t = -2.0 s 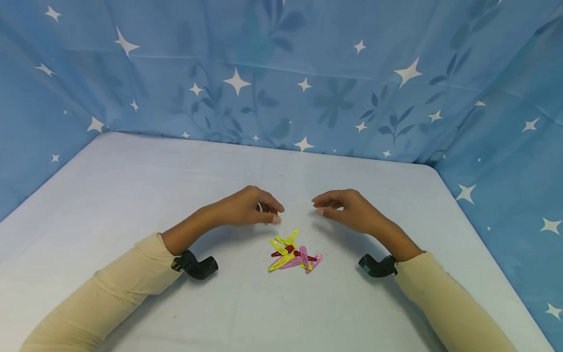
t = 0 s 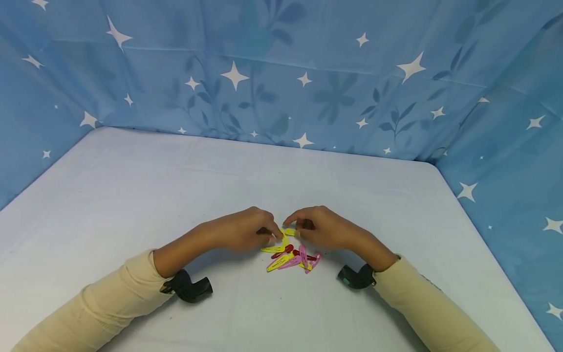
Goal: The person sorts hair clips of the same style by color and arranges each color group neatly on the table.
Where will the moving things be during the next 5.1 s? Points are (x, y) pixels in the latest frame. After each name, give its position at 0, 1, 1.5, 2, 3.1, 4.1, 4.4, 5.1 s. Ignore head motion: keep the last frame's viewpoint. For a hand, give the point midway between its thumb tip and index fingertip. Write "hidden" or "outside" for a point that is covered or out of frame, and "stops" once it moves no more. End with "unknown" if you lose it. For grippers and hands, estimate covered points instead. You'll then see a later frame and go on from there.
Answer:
yellow hair clip: (274, 249) (280, 230) (281, 202) (284, 191) (283, 180) stops
yellow hair clip: (290, 233) (301, 220) (306, 208) (300, 198) (292, 181) stops
left hand: (283, 243) (288, 236) (289, 200) (291, 186) (289, 176) stops
right hand: (296, 231) (303, 220) (309, 205) (303, 193) (296, 177) (296, 179) (296, 176) (301, 183)

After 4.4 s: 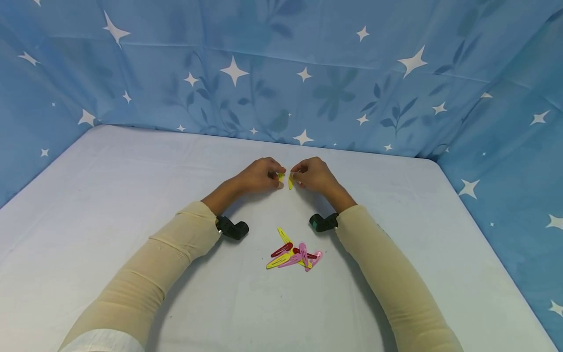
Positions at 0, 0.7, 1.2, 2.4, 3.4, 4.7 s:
yellow hair clip: (284, 236) (284, 236) (284, 236) (284, 236) (292, 235) (302, 203)
right hand: (296, 174) (301, 181) (294, 201) (287, 233) (292, 233) (305, 195)

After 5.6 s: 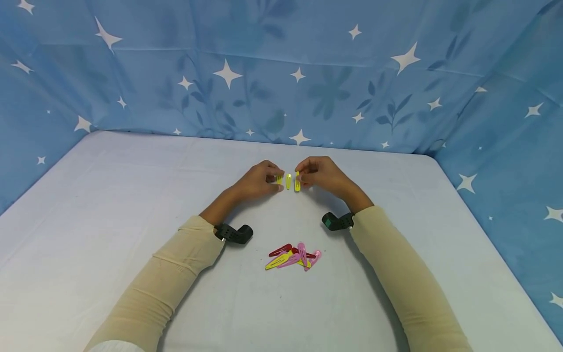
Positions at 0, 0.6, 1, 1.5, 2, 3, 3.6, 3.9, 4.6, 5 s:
yellow hair clip: (278, 261) (278, 261) (278, 261) (278, 261) (278, 261) (278, 261) (275, 261) (276, 260) (276, 245) (282, 228)
right hand: (301, 175) (301, 177) (301, 175) (301, 177) (302, 187) (284, 234) (278, 257) (282, 259) (282, 246) (286, 231)

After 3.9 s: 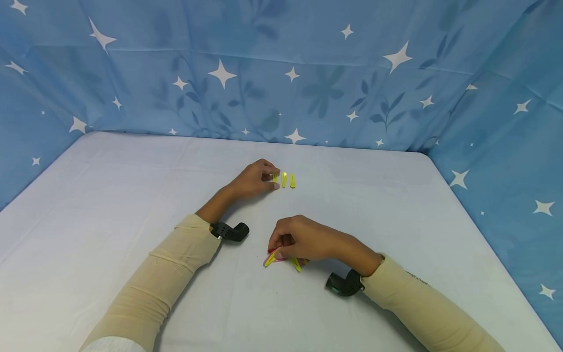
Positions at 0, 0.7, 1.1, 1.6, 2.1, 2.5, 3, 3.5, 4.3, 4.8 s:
yellow hair clip: (273, 257) (272, 243) (277, 226) (290, 221) (298, 206) (303, 193) (303, 183) stops
right hand: (278, 256) (277, 243) (282, 228) (289, 218) (298, 202) (304, 186) (304, 175) (303, 174) (304, 174) (307, 178)

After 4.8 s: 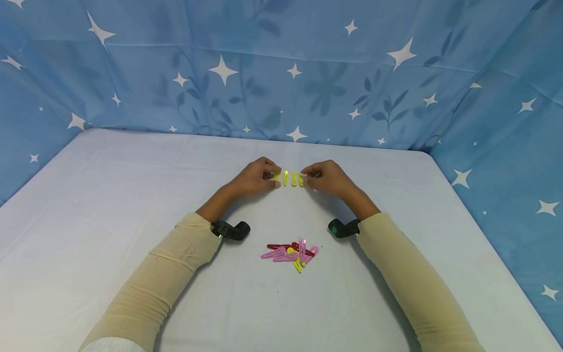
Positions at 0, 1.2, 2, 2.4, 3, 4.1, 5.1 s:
yellow hair clip: (293, 255) (293, 255) (293, 255) (295, 256) (297, 260) (303, 228) (314, 186)
right hand: (308, 177) (299, 222) (298, 251) (294, 259) (297, 256) (303, 222) (316, 182)

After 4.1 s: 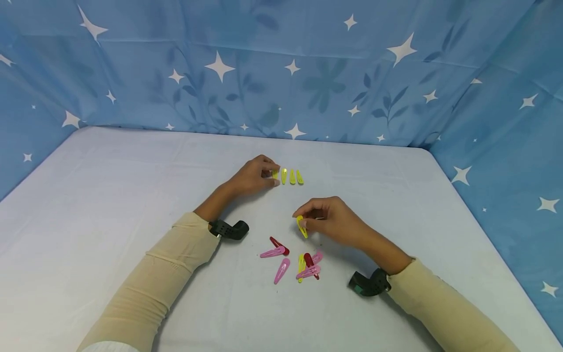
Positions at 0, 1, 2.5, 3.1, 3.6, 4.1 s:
yellow hair clip: (302, 227) (313, 184) (307, 174) stops
right hand: (302, 221) (315, 180) (309, 168) (311, 170) stops

